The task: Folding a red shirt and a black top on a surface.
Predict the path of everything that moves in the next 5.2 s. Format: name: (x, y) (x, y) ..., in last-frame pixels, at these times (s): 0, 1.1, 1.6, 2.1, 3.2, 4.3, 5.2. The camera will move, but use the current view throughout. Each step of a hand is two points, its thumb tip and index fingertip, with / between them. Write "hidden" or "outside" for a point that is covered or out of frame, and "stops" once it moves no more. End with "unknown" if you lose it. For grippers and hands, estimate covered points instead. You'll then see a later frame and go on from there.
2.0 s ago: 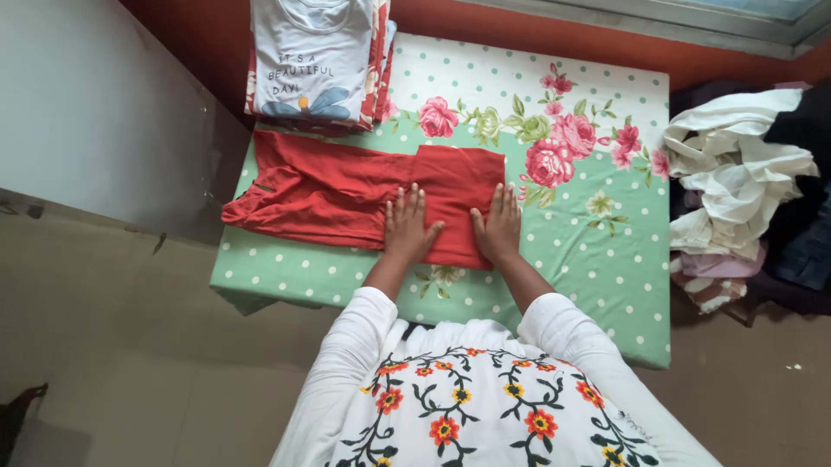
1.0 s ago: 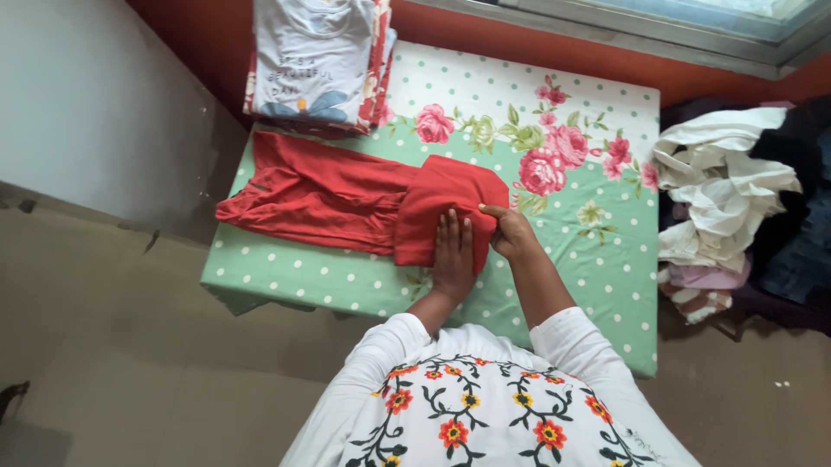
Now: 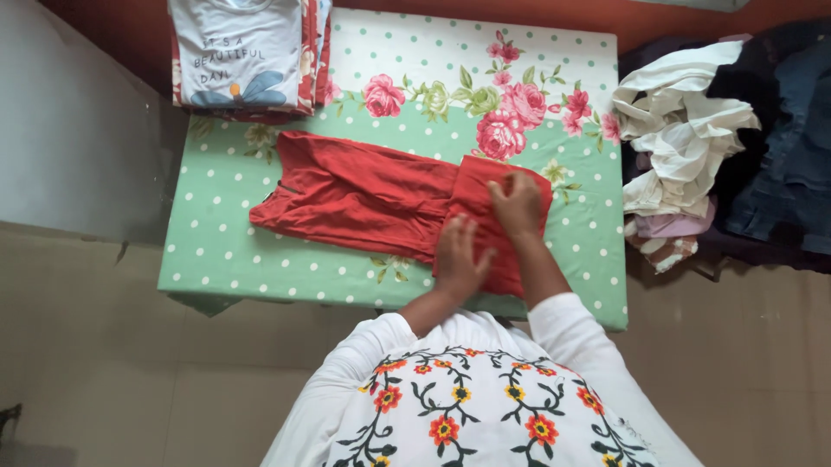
red patterned shirt: (405, 208) (403, 209) (392, 208) (342, 198) (332, 211) (403, 144) (428, 200)
left hand: (492, 251)/(471, 220) (503, 312)/(509, 251) (494, 275)/(472, 228) (370, 231)/(352, 210) (271, 237)/(259, 234) (338, 180)/(333, 171) (388, 243)/(380, 244)
right hand: (491, 184)/(507, 180) (515, 197)/(549, 191) (480, 184)/(478, 178) (357, 154)/(362, 150) (291, 162)/(295, 155) (459, 141)/(455, 126) (469, 229)/(474, 234)

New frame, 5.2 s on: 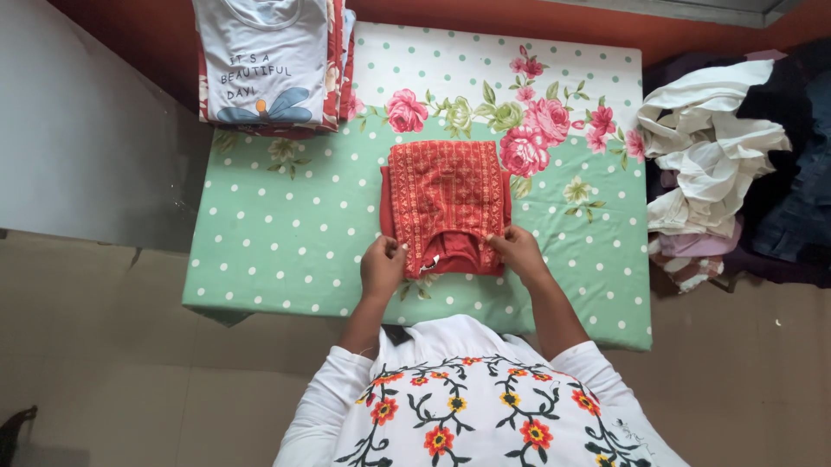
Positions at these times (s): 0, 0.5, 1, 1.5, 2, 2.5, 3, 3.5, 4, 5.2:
red patterned shirt: (445, 205) (439, 211) (439, 212) (439, 212) (438, 208) (437, 206) (435, 204) (438, 209) (456, 208) (460, 218)
left hand: (404, 248)/(395, 249) (383, 218)/(378, 221) (386, 167)/(393, 165) (380, 176)/(383, 175) (385, 192)/(383, 197) (389, 218)/(379, 224) (437, 197)/(428, 169) (402, 196)/(372, 191) (436, 233)/(442, 234) (462, 185)/(460, 153)
right hand: (487, 235)/(491, 240) (500, 211)/(502, 227) (493, 166)/(485, 167) (503, 180)/(494, 180) (495, 197)/(495, 199) (485, 225)/(491, 225) (444, 192)/(451, 169) (474, 195)/(497, 175) (478, 169)/(469, 164) (458, 259)/(453, 269)

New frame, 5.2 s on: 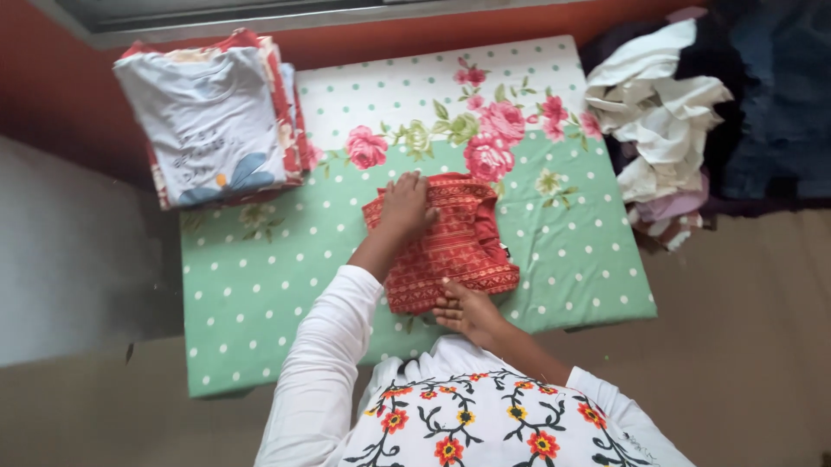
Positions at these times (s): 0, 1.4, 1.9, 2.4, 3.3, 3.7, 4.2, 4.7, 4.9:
red patterned shirt: (441, 243) (447, 245) (422, 284) (345, 301) (198, 268) (160, 148) (199, 142) (201, 159) (201, 159)
left hand: (435, 208)/(425, 177) (430, 212)/(418, 217) (383, 281)/(389, 258) (289, 327)/(290, 296) (123, 293)/(140, 257) (85, 167)/(97, 130) (141, 154)/(143, 139) (204, 138)/(182, 105) (208, 139)/(172, 104)
right hand: (448, 283)/(446, 293) (474, 258)/(463, 253) (468, 265)/(452, 262) (393, 267)/(376, 260) (252, 255)/(245, 228) (217, 139)/(211, 115) (237, 138)/(243, 117) (196, 133)/(203, 102) (210, 138)/(214, 108)

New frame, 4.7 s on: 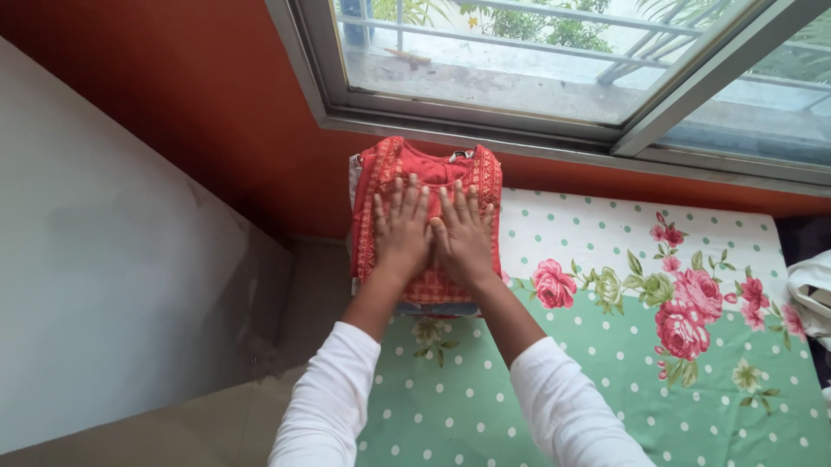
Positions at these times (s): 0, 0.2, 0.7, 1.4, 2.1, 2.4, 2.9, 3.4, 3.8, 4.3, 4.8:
left hand: (432, 221)/(423, 186) (430, 221)/(408, 180) (424, 223)/(399, 186) (440, 409)/(425, 383) outside outside outside outside outside outside outside
right hand: (435, 220)/(445, 188) (433, 221)/(441, 190) (432, 237)/(450, 197) (466, 396)/(471, 368) outside outside outside outside outside outside outside

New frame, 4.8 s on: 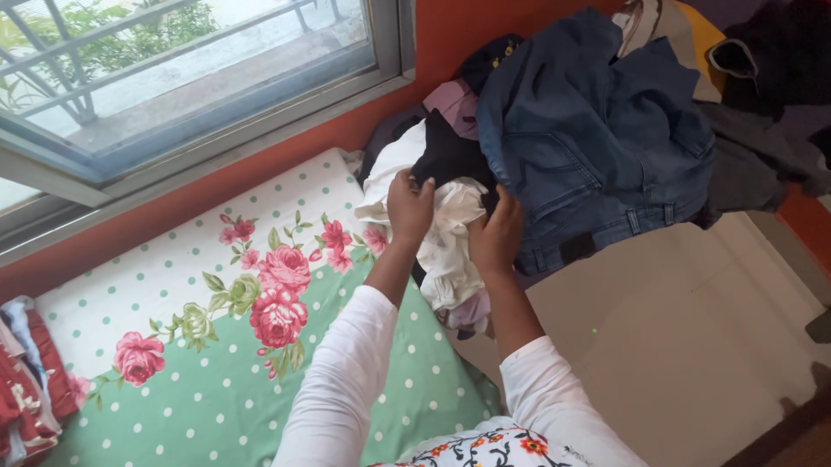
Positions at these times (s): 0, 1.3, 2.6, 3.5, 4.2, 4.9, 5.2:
black top: (451, 156) (429, 230) (302, 367) (277, 362) (285, 357) (270, 367) (277, 372)
left hand: (431, 178)/(407, 161) (376, 243)/(409, 241) (185, 420)/(188, 411) (214, 391)/(200, 380) (136, 417)/(130, 412) (187, 432)/(157, 408) (193, 421)/(179, 412)
right hand: (482, 216)/(497, 187) (425, 296)/(410, 282) (297, 353)/(285, 349) (293, 351)/(287, 337) (351, 304)/(350, 301) (266, 375)/(264, 371) (220, 441)/(201, 403)

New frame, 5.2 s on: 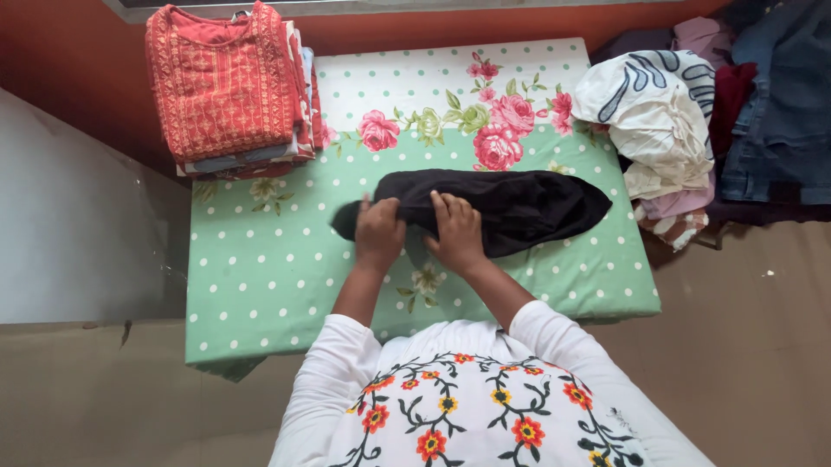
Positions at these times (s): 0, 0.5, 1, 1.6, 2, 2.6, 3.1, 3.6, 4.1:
black top: (474, 210) (466, 204) (455, 159) (457, 183) (465, 219) (445, 231) (453, 236) (436, 231) (427, 220)
left hand: (399, 216)/(395, 201) (373, 205)/(368, 198) (348, 154)/(363, 154) (374, 234)/(365, 222) (410, 296)/(392, 286) (372, 185)/(367, 184) (419, 234)/(400, 235) (361, 162)/(356, 158) (350, 156)/(318, 137)
right hand: (424, 237)/(432, 194) (509, 167)/(508, 154) (555, 108)/(541, 85) (592, 170)/(582, 198) (565, 231)/(573, 243) (481, 185)/(493, 168) (461, 147)/(455, 137) (445, 182)/(435, 169) (439, 155)/(437, 148)

